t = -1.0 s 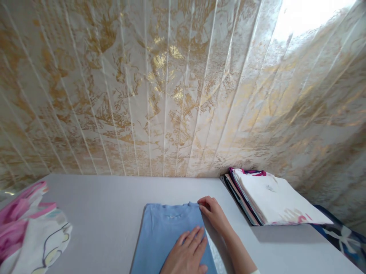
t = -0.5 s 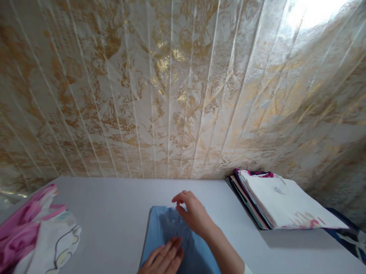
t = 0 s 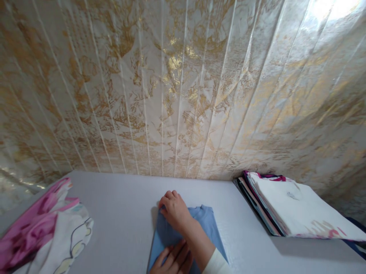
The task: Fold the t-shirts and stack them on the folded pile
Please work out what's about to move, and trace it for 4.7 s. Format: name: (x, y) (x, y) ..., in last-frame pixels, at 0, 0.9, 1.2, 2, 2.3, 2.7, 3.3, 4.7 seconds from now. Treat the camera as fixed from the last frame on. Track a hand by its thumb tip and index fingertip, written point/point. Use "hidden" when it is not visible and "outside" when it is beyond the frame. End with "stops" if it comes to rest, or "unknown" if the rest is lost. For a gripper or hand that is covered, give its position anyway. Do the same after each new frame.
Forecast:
light blue t-shirt: (188, 241) (186, 243) (186, 243) (186, 243) (186, 243) (186, 243) (187, 244) (190, 257)
right hand: (162, 209)/(159, 209) (197, 249)/(192, 226) (191, 253)/(190, 226) (194, 253)/(192, 227) (208, 234)/(201, 212) (209, 225)/(205, 206) (213, 219)/(211, 211) outside

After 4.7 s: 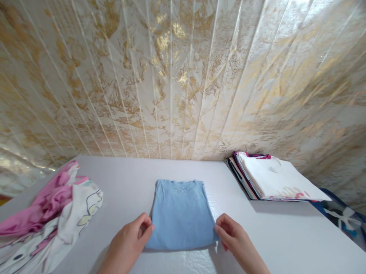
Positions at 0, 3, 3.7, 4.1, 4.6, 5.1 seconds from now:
light blue t-shirt: (181, 213) (179, 206) (181, 205) stops
left hand: (151, 225)/(149, 232) (201, 223)/(206, 218) (184, 190)/(191, 191) (186, 183)/(190, 184) (186, 184)/(193, 184) (189, 187)/(194, 185)
right hand: (214, 226)/(216, 230) (199, 187)/(199, 186) (198, 188)/(195, 186) (203, 187)/(194, 183) (201, 188)/(195, 186) (198, 188)/(194, 184)

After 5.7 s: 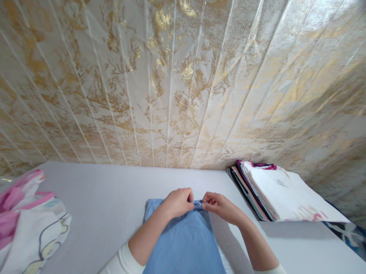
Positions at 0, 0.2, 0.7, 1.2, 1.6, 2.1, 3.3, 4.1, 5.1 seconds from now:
left hand: (190, 205)/(193, 204) (190, 204)/(195, 198) (197, 206)/(196, 208) (202, 207)/(202, 204) (201, 206)/(202, 207) (204, 201)/(204, 207) (204, 205)/(207, 208) (203, 198)/(206, 202) (194, 197)/(196, 200)
right hand: (202, 205)/(205, 208) (203, 202)/(204, 206) (205, 205)/(204, 211) (208, 208)/(205, 207) (207, 202)/(206, 207) (211, 206)/(206, 207) (213, 206)/(208, 203) (210, 209)/(206, 201) (207, 199)/(206, 202)

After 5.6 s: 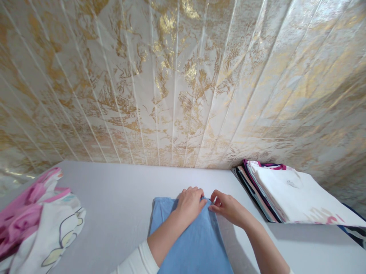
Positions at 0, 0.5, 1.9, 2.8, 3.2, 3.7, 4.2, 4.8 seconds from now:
left hand: (205, 201)/(204, 201) (207, 204)/(203, 196) (221, 268)/(223, 235) (175, 273)/(181, 246) (170, 271)/(181, 248) (171, 272)/(178, 242) (181, 234)/(172, 206) (177, 246)/(176, 219)
right hand: (213, 206)/(212, 204) (219, 211)/(211, 205) outside/(224, 257) (172, 204)/(163, 201) (160, 201)/(157, 203) (162, 196)/(157, 194) (192, 225)/(199, 205) (186, 239)/(195, 214)

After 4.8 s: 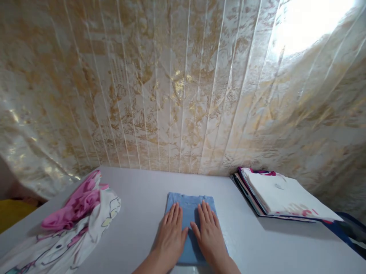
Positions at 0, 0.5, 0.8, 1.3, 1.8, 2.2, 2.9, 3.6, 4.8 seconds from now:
light blue t-shirt: (191, 227) (191, 227) (191, 227) (191, 227) (191, 227) (191, 227) (191, 227) (192, 227) (279, 185)
left hand: (185, 226)/(183, 208) (186, 225)/(184, 206) (189, 220)/(183, 202) (188, 217)/(185, 197) (200, 214)/(202, 200) (181, 213)/(182, 195) (182, 233)/(183, 211) (169, 225)/(170, 222) (276, 191)/(270, 187)
right hand: (191, 222)/(198, 206) (198, 216)/(203, 202) (195, 212)/(201, 199) (199, 212)/(203, 199) (201, 214)/(200, 203) (195, 215)/(200, 201) (191, 236)/(198, 215) (216, 222)/(214, 221) (302, 190)/(294, 186)

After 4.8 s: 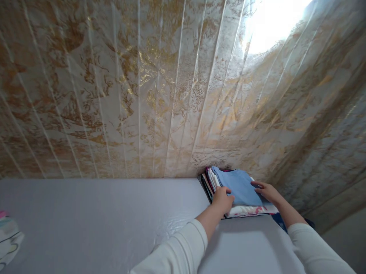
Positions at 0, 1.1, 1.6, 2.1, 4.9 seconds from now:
left hand: (235, 193)/(231, 189) (241, 223)/(235, 202) (202, 250)/(204, 216) (116, 267)/(128, 240) unknown
right hand: (256, 188)/(250, 185) (223, 179)/(218, 172) (239, 182)/(239, 177) (236, 212)/(226, 191) (244, 176)/(247, 170)

